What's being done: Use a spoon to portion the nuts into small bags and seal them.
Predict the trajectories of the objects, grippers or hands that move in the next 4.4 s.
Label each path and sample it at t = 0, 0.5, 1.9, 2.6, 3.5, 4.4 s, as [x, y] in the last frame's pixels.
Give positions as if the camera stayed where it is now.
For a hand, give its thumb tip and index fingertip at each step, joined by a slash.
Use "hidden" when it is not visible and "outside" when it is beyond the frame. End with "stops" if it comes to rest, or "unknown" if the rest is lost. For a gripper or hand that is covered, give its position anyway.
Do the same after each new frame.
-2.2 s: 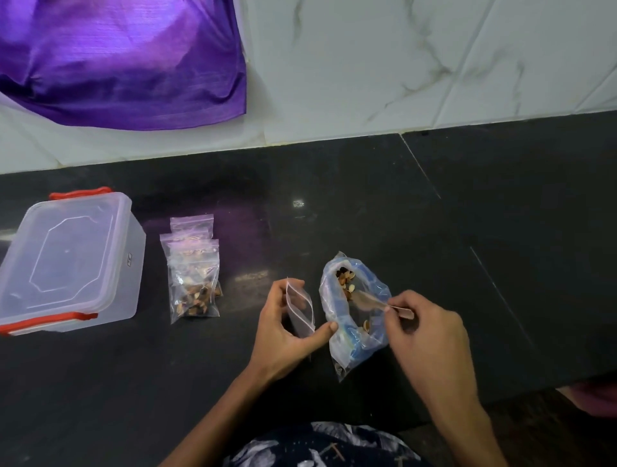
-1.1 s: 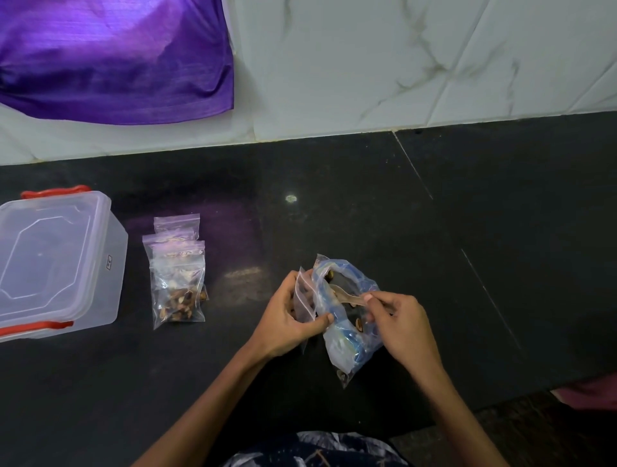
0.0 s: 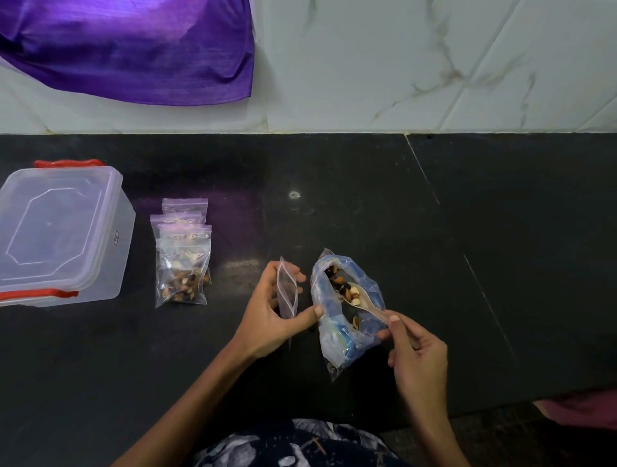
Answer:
wooden spoon: [377, 312] [361, 301] [347, 281] [341, 283] [354, 309] [364, 313]
small clear zip bag: [287, 294] [293, 296] [293, 293] [298, 289] [300, 304] [292, 299]
left hand: [321, 309]/[304, 276] [325, 310]/[306, 270] [316, 307]/[304, 286] [319, 300]/[310, 284] [327, 313]/[313, 295] [328, 312]/[312, 283]
right hand: [393, 315]/[381, 312] [383, 304]/[368, 298] [355, 301]/[344, 267] [356, 317]/[333, 265] [364, 308]/[347, 299] [384, 326]/[367, 315]

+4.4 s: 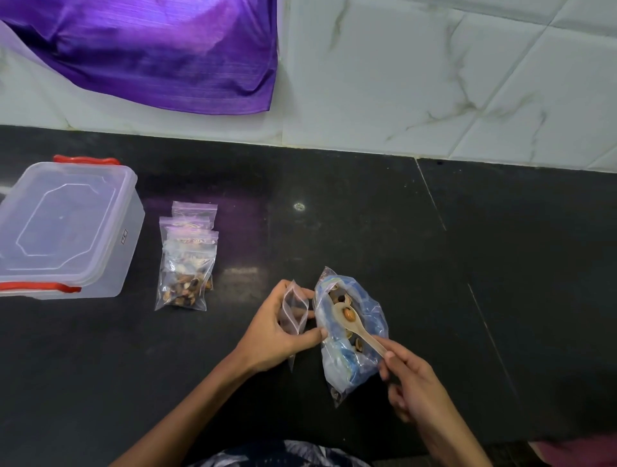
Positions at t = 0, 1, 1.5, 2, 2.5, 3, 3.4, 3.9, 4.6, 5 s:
wooden spoon: [364, 334] [360, 323] [373, 337] [373, 347] [389, 342] [366, 327] [327, 318] [373, 307] [371, 340] [372, 347]
small clear zip bag: [293, 314] [302, 311] [307, 335] [309, 341] [304, 333] [304, 322] [303, 318] [303, 321] [301, 340] [309, 349]
left hand: [328, 330]/[315, 299] [325, 326]/[319, 297] [335, 354]/[325, 313] [333, 360]/[326, 317] [336, 355]/[318, 323] [338, 333]/[320, 316] [335, 330]/[314, 312] [330, 342]/[318, 303] [335, 383]/[321, 310] [338, 385]/[326, 322]
right hand: [383, 349]/[367, 336] [379, 339]/[359, 297] [387, 335]/[369, 319] [388, 344]/[367, 347] [408, 347]/[391, 341] [390, 333]/[370, 325] [343, 351]/[334, 319] [376, 332]/[372, 307] [379, 340]/[364, 320] [384, 337]/[362, 335]

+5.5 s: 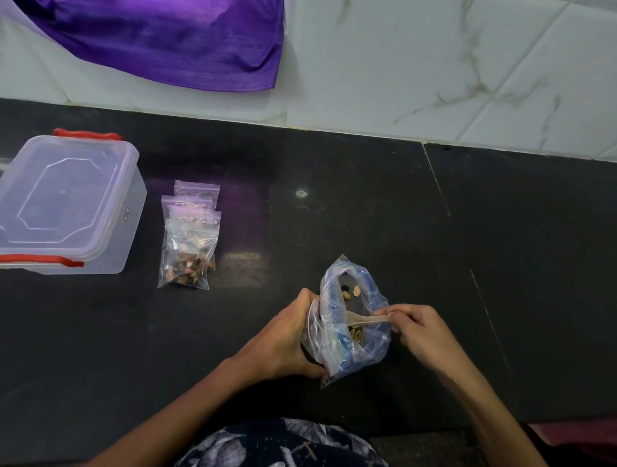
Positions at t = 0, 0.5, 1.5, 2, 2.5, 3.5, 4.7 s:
wooden spoon: [371, 320] [389, 322] [378, 331] [382, 324] [396, 318] [330, 303] [385, 321]
small clear zip bag: [313, 330] [306, 323] [314, 322] [315, 326] [310, 322] [299, 300] [249, 279]
large blue-rimmed zip bag of nuts: [351, 319] [355, 319] [356, 311] stops
left hand: [334, 369]/[324, 312] [340, 346]/[323, 302] [342, 345]/[333, 303] [343, 352]/[330, 311] [342, 347]/[327, 306] [333, 310]/[312, 293] [272, 258]/[250, 249]
right hand: [388, 312]/[369, 317] [415, 325]/[395, 319] [390, 331]/[365, 316] [394, 320]/[371, 317] [423, 323]/[397, 312] [349, 332]/[346, 312] [262, 253]/[256, 255]

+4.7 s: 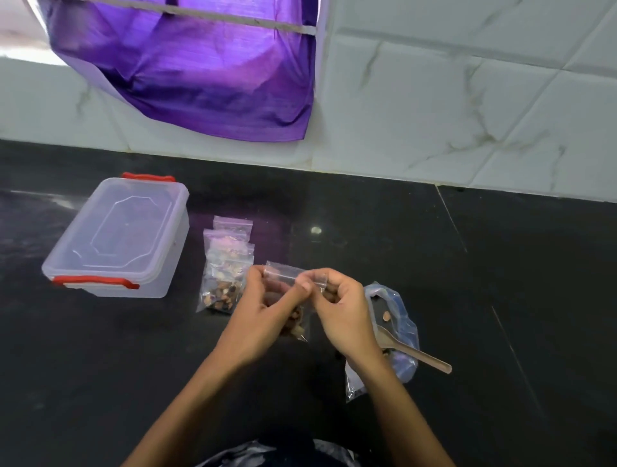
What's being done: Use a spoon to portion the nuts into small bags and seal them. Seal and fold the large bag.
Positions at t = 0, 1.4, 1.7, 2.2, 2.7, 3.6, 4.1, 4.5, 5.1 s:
wooden spoon: [411, 351] [411, 351] [411, 351] [411, 351] [411, 351] [411, 351] [414, 356] [424, 362] [479, 385]
small clear zip bag: [292, 301] [273, 304] [264, 308] [228, 303] stops
left hand: [309, 284]/[288, 277] [259, 272]/[272, 274] [245, 281]/[254, 285] [205, 297]/[209, 299] [206, 295]/[200, 299] [323, 300]/[315, 296] [367, 329]/[351, 325] [368, 334]/[359, 339] [368, 335]/[363, 343]
right hand: [299, 280]/[294, 282] [291, 276]/[285, 278] [272, 293]/[271, 292] [238, 307]/[251, 292] [237, 310]/[252, 304] [424, 306]/[436, 304] [429, 352]/[435, 335] [439, 357]/[436, 349] [480, 395]/[479, 387]

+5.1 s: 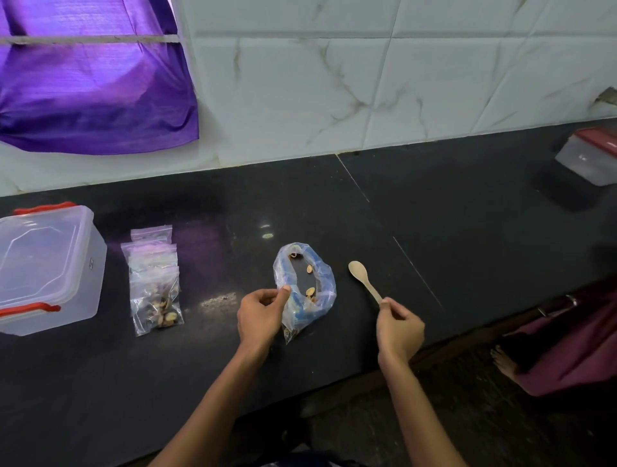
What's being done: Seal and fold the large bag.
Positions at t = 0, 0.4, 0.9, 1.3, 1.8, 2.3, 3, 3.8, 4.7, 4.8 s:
wooden spoon: [371, 288] [341, 270] stops
large blue-rimmed zip bag of nuts: [304, 288] [303, 288] [294, 283] [289, 287] [290, 289] [295, 288] [298, 288] [289, 278] [280, 270] [281, 268]
left hand: [287, 282]/[286, 292] [290, 275]/[291, 293] [287, 277]/[291, 283] [275, 278]/[269, 281] [267, 227]/[270, 253] [286, 255]/[278, 252] [262, 271]/[255, 277] [258, 278]/[250, 279] [280, 290]/[281, 297] [280, 286]/[277, 301]
right hand: [386, 301]/[386, 296] [337, 276]/[330, 276] [322, 272]/[308, 281] [303, 280]/[307, 276] [300, 236]/[290, 257] [285, 245]/[285, 240] [320, 267]/[322, 258] [308, 284]/[308, 270] [301, 280]/[305, 279] [307, 276]/[308, 275]

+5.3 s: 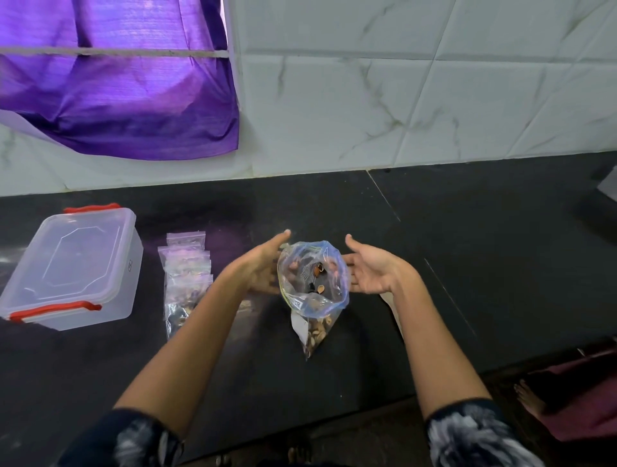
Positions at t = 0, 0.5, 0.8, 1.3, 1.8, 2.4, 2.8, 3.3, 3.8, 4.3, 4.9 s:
large blue-rimmed zip bag of nuts: [313, 291] [320, 290] [313, 283] [312, 283] [317, 292] [312, 295] [313, 295] [309, 290] [308, 278] [305, 291] [310, 293]
left hand: [296, 235]/[302, 264] [299, 242]/[300, 242] [312, 229]/[302, 241] [294, 223]/[280, 227] [298, 264]/[296, 266] [301, 295]/[299, 295] [285, 285]/[282, 290] [311, 293]/[307, 317] [320, 296]/[319, 300] [319, 307]/[293, 331] [288, 239]/[290, 263]
right hand: [344, 237]/[324, 266] [335, 246]/[337, 243] [328, 230]/[326, 245] [340, 244]/[336, 251] [339, 276]/[343, 267] [342, 289]/[333, 290] [350, 283]/[356, 284] [329, 309]/[334, 295] [329, 299]/[330, 288] [335, 305]/[330, 295] [309, 259]/[308, 253]

